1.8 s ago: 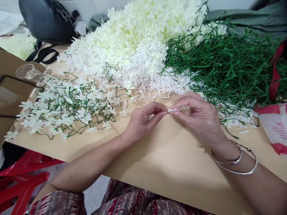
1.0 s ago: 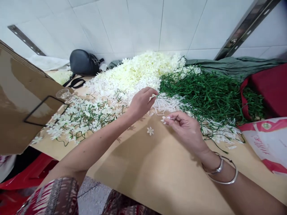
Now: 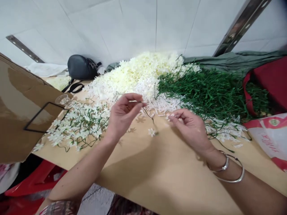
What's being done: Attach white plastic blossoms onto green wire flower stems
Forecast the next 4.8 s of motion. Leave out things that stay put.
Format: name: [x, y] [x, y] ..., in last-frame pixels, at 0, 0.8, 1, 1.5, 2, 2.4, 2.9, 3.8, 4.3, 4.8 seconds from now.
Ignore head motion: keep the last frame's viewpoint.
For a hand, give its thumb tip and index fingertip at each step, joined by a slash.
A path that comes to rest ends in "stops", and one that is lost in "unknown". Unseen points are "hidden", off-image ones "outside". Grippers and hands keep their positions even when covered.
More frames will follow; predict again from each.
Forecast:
white plastic blossom: [170, 117] [169, 118] [165, 124] [161, 128] [159, 128] [158, 125] [162, 125] [159, 124] [159, 123] [165, 133]
green wire stem: [148, 115] [141, 136] [139, 139] [142, 143] [148, 141] [150, 136] [147, 139] [148, 132] [146, 138] [154, 137]
left hand: [143, 104]/[141, 98] [156, 122]/[155, 118] [159, 128]/[157, 127] [160, 129]/[159, 130] [159, 128]/[158, 130] [159, 125]/[158, 128] [159, 126]/[161, 126] [159, 125]/[161, 128] [159, 124]/[159, 127] [161, 134]/[165, 130]
right hand: [170, 116]/[171, 117] [169, 118]/[171, 117] [164, 124]/[166, 123] [160, 128]/[162, 129] [158, 128]/[160, 129] [158, 126]/[160, 128] [162, 126]/[163, 125] [160, 126]/[161, 126] [162, 122]/[164, 120] [180, 110]/[181, 111]

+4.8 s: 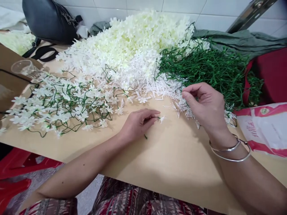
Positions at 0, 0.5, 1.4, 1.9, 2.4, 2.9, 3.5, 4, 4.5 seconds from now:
white plastic blossom: [143, 100] [145, 102] [152, 104] [150, 103] [160, 107] [160, 108] [161, 108] [162, 106] [161, 109]
left hand: [157, 120]/[160, 115] [144, 107]/[148, 101] [155, 105]/[151, 103] [154, 105]/[149, 103] [163, 111]/[156, 109] [164, 111]/[157, 108] [164, 111]/[158, 110] [164, 111]/[160, 107] [162, 111]/[161, 110]
right hand: [180, 94]/[181, 96] [170, 103]/[169, 108] [166, 104]/[169, 104] [162, 110]/[164, 110] [163, 109]/[162, 113] [165, 110]/[165, 113] [160, 111]/[162, 112] [163, 109]/[165, 110] [161, 109]/[163, 107]

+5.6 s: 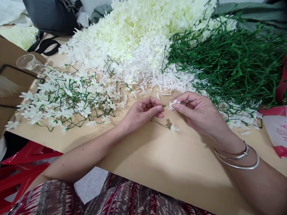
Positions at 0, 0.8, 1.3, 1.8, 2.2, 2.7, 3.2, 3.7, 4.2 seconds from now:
white plastic blossom: [174, 128] [165, 127] [165, 128] [166, 128] [168, 132] [169, 140] [153, 144] [163, 144] [165, 143]
green wire stem: [156, 121] [154, 120] [153, 121] [153, 122] [154, 124] [153, 128] [151, 128] [153, 130] [153, 131]
white plastic blossom: [172, 105] [170, 111] [170, 111] [167, 112] [167, 110] [171, 107] [171, 108] [170, 111] [168, 114]
left hand: [168, 108]/[162, 109] [168, 112]/[162, 109] [169, 113]/[163, 110] [169, 113]/[159, 111] [168, 114]/[162, 106] [166, 113]/[165, 109] [170, 114]/[164, 113] [172, 116]/[163, 116] [169, 117]/[163, 118]
right hand: [170, 106]/[175, 104] [168, 112]/[173, 109] [168, 111]/[174, 109] [162, 113]/[168, 112] [163, 110]/[169, 110] [168, 108]/[173, 106] [168, 109]/[174, 106] [166, 113]/[173, 111] [164, 114]/[169, 115]

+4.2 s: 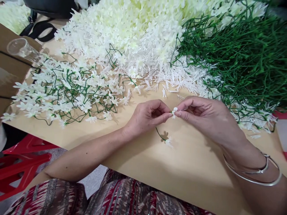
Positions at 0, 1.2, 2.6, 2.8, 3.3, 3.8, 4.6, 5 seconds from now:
white plastic blossom: [169, 142] [162, 138] [165, 139] [165, 139] hidden hidden hidden hidden
white plastic blossom: [174, 112] [176, 111] [173, 106] [173, 105] hidden hidden hidden hidden
bent green wire stem: hidden hidden hidden hidden hidden hidden [193, 89] [181, 117]
left hand: [176, 116]/[168, 116] [178, 114]/[170, 114] [174, 109]/[166, 111] [175, 109]/[165, 110] [86, 82]/[62, 48] [167, 75]/[175, 57] [199, 77]/[178, 91] [177, 126]/[165, 122]
right hand: [171, 112]/[175, 113] [172, 111]/[177, 109] [187, 96]/[178, 98] [186, 96]/[177, 100] [177, 101]/[173, 103] [177, 100]/[173, 100] [172, 104]/[166, 106] [200, 90]/[188, 82]

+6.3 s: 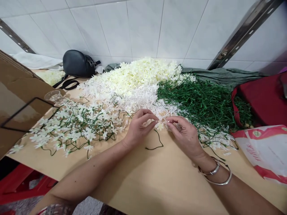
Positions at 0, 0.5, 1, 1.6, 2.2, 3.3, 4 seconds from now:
white plastic blossom: [158, 121] [157, 118] [164, 124] [165, 123] [163, 124] [167, 123] [168, 126]
left hand: [157, 122]/[158, 121] [158, 120]/[157, 116] [163, 128]/[162, 119] [157, 128]/[157, 124] [161, 123]/[161, 123] [165, 125]/[166, 125] [166, 126]/[166, 126]
right hand: [168, 123]/[166, 122] [168, 126]/[165, 124] [167, 125]/[165, 125] [168, 124]/[166, 123] [167, 128]/[166, 129] [164, 125]/[168, 128] [165, 126]/[166, 124]

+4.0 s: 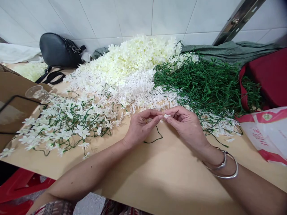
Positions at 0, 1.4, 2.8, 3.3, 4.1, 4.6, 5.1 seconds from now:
bent green wire stem: [161, 137] [161, 137] [161, 137] [161, 137] [159, 133] [162, 122] [160, 123]
white plastic blossom: [166, 116] [174, 107] [167, 126] [176, 125] [174, 123] [173, 126] [174, 124]
left hand: [163, 117]/[164, 117] [149, 110]/[154, 107] [157, 113]/[156, 113] [141, 107]/[147, 101] [151, 122]/[148, 126] [157, 124]/[159, 124] [167, 124]/[163, 121]
right hand: [162, 117]/[164, 115] [171, 108]/[175, 110] [168, 128]/[169, 125] [175, 123]/[177, 124] [174, 122]/[177, 122] [172, 126]/[174, 126] [173, 125]/[175, 124]

